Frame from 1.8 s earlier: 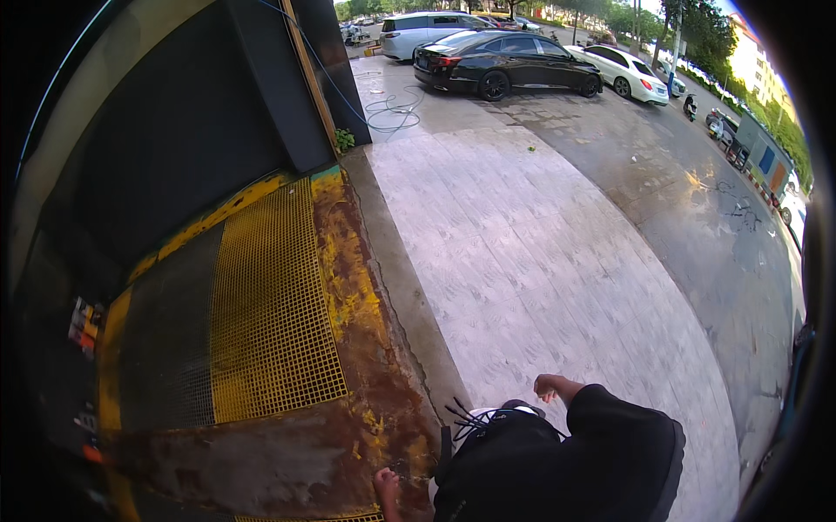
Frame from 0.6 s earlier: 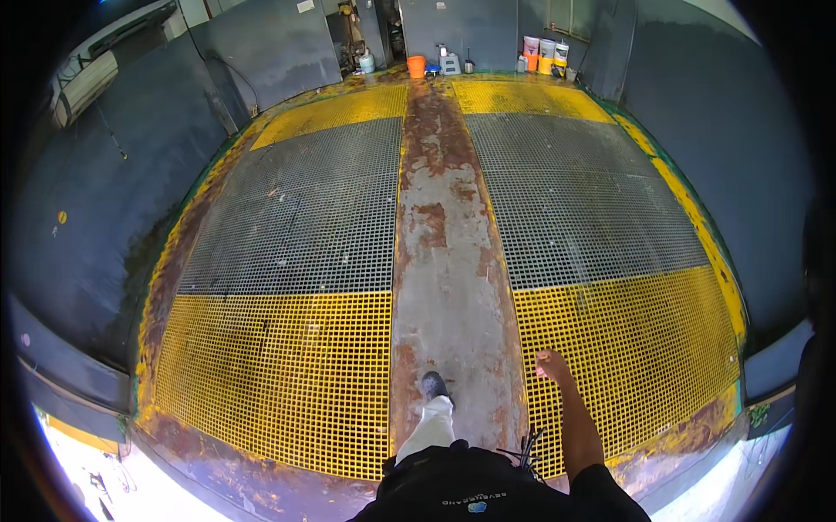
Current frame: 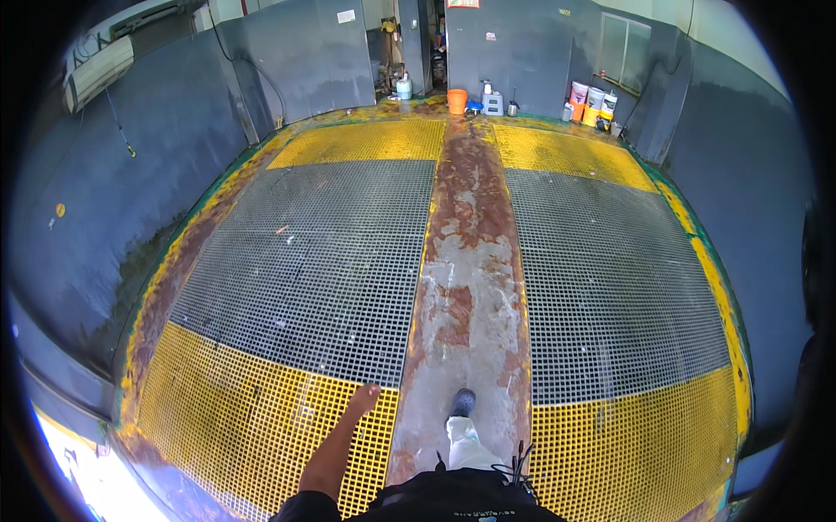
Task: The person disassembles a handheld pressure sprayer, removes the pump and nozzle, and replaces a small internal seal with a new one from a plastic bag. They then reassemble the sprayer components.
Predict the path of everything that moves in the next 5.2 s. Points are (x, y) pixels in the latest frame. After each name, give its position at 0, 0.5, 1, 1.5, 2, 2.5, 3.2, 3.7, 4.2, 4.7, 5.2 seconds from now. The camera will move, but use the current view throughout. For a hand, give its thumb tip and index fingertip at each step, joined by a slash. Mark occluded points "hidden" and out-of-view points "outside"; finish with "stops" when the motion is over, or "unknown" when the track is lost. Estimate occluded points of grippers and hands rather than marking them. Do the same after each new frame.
left hand: (377, 391)/(377, 391) (396, 379)/(396, 391) (393, 282)/(389, 289) (397, 219)/(395, 226) (403, 201)/(403, 206) (403, 158)/(401, 162) (446, 101)/(443, 107) (449, 87)/(448, 93) (454, 86)/(449, 89) (463, 79)/(459, 83) (461, 67)/(459, 73)
right hand: (522, 497)/(521, 500) (531, 313)/(530, 312) (513, 282)/(512, 283) (491, 229)/(489, 229) (497, 177)/(496, 178) (476, 168)/(477, 174) (472, 122)/(468, 126) (461, 117)/(461, 118) (442, 101)/(442, 103) (442, 98)/(442, 99) (432, 102)/(432, 103)

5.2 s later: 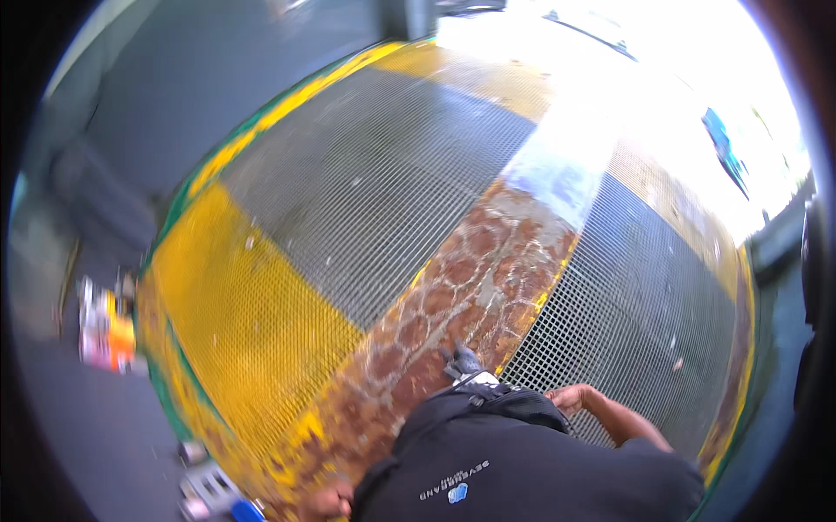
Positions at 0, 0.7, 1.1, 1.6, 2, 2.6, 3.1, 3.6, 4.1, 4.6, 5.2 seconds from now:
translucent white sprayer bottle: (195, 452) (195, 452) (195, 452) (195, 452) (195, 452) (195, 452) (195, 451) (194, 458) (232, 484) (245, 492) (248, 497)
black sprayer pump head with green plunger knob: (179, 452) (179, 452) (179, 452) (179, 452) (179, 452) (179, 452) (191, 443) (186, 448) (228, 475) (254, 488) (250, 489)
left hand: (349, 503)/(360, 502) (371, 493)/(381, 495) (367, 519)/(379, 518) outside outside (246, 513)/(251, 510) (240, 507)/(246, 503) outside outside (261, 491)/(250, 487) (258, 489)/(251, 486)
right hand: (542, 404)/(534, 413) (439, 344)/(443, 341) (310, 370)/(314, 367) (208, 442)/(211, 438) (186, 440)/(189, 434) (181, 435)/(181, 431) (200, 437)/(198, 436) (199, 446)/(201, 444) (238, 469)/(238, 466) (268, 484)/(266, 479) (262, 487)/(255, 481)

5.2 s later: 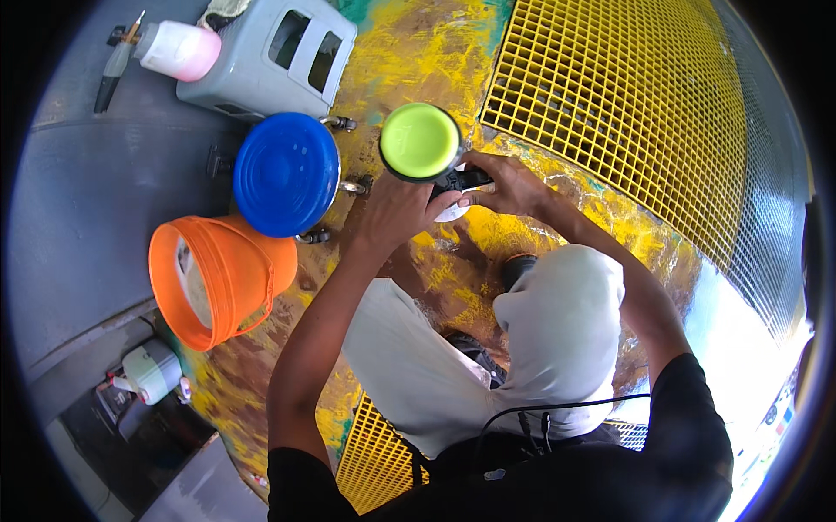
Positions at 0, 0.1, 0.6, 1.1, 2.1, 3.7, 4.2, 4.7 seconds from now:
translucent white sprayer bottle: (449, 210) (449, 208) (449, 207) (447, 206) (433, 251) stops
black sprayer pump head with green plunger knob: (439, 175) (438, 173) (437, 174) (431, 176) (473, 216) stops
left hand: (456, 199)/(441, 164) (451, 200)/(436, 170) (455, 198)/(436, 182) (447, 199)/(421, 159) (423, 372)/(398, 351) unknown
right hand: (464, 203)/(460, 168) (463, 198)/(457, 166) (452, 183)/(462, 170) (448, 183)/(452, 162) (545, 270)/(547, 257) (658, 444)/(647, 444) (644, 478)/(636, 473) (627, 509)/(624, 501)

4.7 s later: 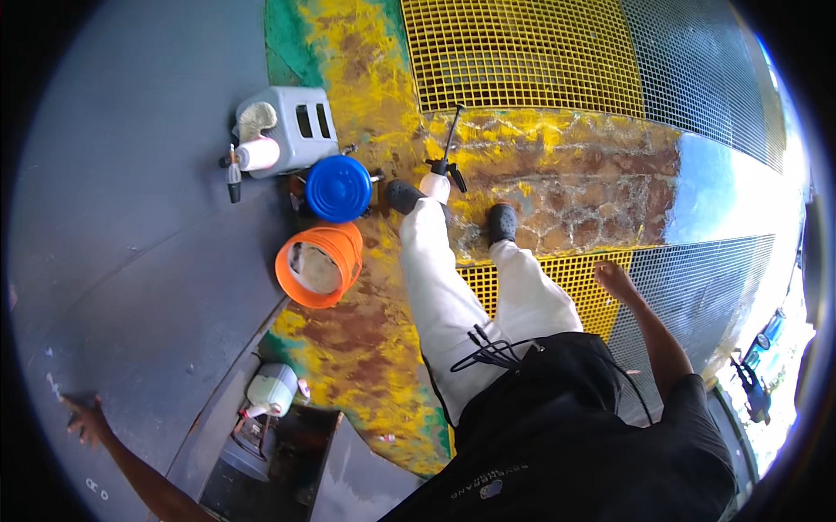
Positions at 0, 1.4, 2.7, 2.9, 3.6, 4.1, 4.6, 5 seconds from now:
translucent white sprayer bottle: (435, 188) (435, 188) (423, 195) (425, 193) (426, 201) (420, 198) (418, 205) (435, 191)
black sprayer pump head with green plunger knob: (441, 166) (441, 166) (432, 169) (435, 164) (424, 186) (426, 188) (420, 195) (418, 192)
left hand: (87, 393)/(61, 394) (98, 400)/(67, 397) (443, 208)/(429, 196) (441, 195)/(422, 179) (426, 197)/(410, 186) (429, 197)/(416, 199) (447, 209)/(445, 205) (407, 218)/(396, 206)
right hand: (596, 273)/(596, 272) (613, 260)/(614, 264) (482, 176)/(480, 161) (444, 169)/(445, 159) (443, 183)/(439, 176) (425, 199)/(428, 173) (421, 209)/(418, 178) (416, 205)/(418, 175)

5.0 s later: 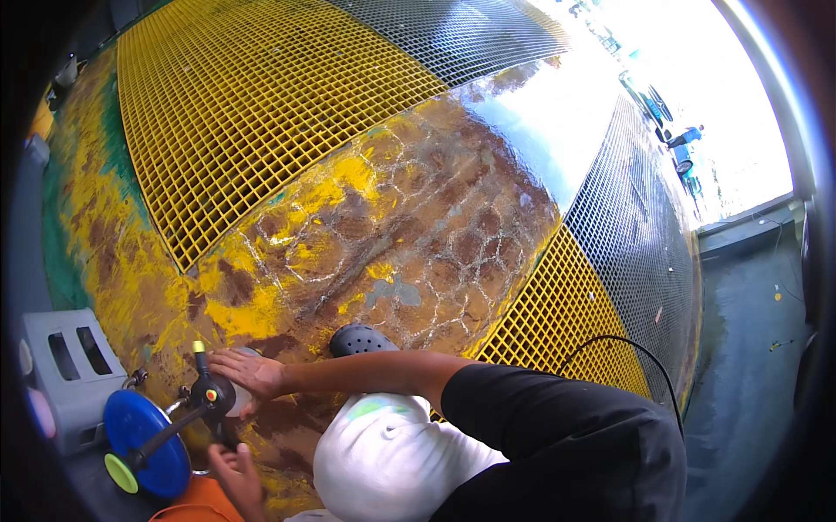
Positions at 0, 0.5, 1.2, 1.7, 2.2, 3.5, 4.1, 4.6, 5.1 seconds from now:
translucent white sprayer bottle: (238, 378) (243, 391) (226, 376) (173, 344) (148, 327) (155, 325) stops
black sprayer pump head with green plunger knob: (210, 397) (214, 399) (199, 391) (147, 356) (125, 317) (103, 318) (104, 315) (106, 316) (112, 316)
left hand: (245, 445)/(220, 434) (202, 414)/(190, 382) (223, 405)/(220, 410) (165, 343)/(180, 348) (147, 365)/(141, 366) (98, 313)/(88, 284) (98, 398)/(88, 370) (115, 351)/(91, 311) (131, 386)/(122, 372)
right hand: (245, 416)/(209, 366) (253, 401)/(218, 367) (252, 409)/(214, 359) (194, 358)/(161, 334) (169, 342)/(133, 308) (243, 176)/(236, 173) (192, 220)/(187, 222) (151, 271)/(147, 276) (167, 238)/(161, 242)

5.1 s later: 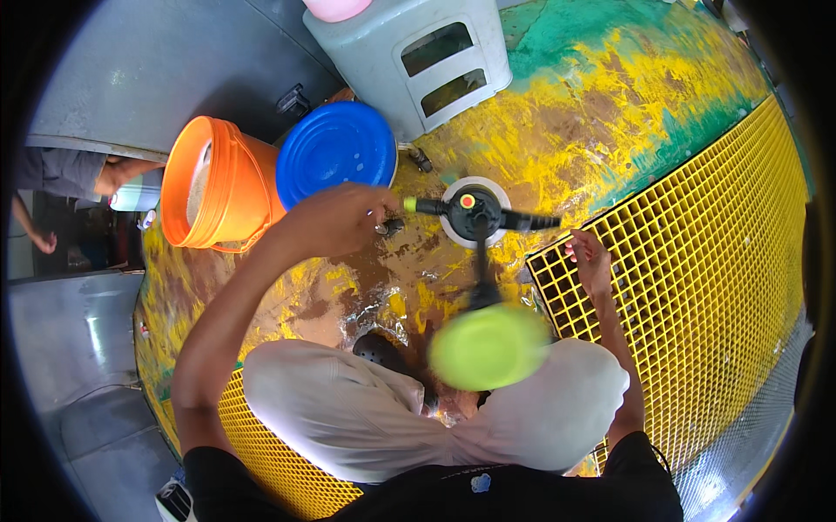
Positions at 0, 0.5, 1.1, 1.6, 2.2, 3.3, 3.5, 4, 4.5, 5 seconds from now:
translucent white sprayer bottle: (474, 214) (487, 229) (474, 213) stops
black sprayer pump head with green plunger knob: (475, 214) (494, 197) (281, 99) (289, 106) (379, 194) (378, 88) (399, 99) (377, 98) (328, 94) (326, 90)
left hand: (380, 230)/(404, 205) (501, 234)/(479, 162) (274, 125)/(281, 45) (242, 125)/(305, 81) (348, 203)/(398, 135) (301, 97)/(339, 91) (353, 143)/(329, 78) (362, 106)/(364, 112) (308, 101)/(325, 110) (291, 102)/(324, 103)
right hand: (572, 242)/(570, 228) (491, 232)/(502, 182) (518, 153)/(510, 122) (665, 110)/(567, 97) (424, 291)/(438, 282) (451, 102)/(461, 93) (435, 156)/(460, 151) (460, 128)/(458, 109) (494, 122)/(473, 132) (497, 143)/(460, 149)

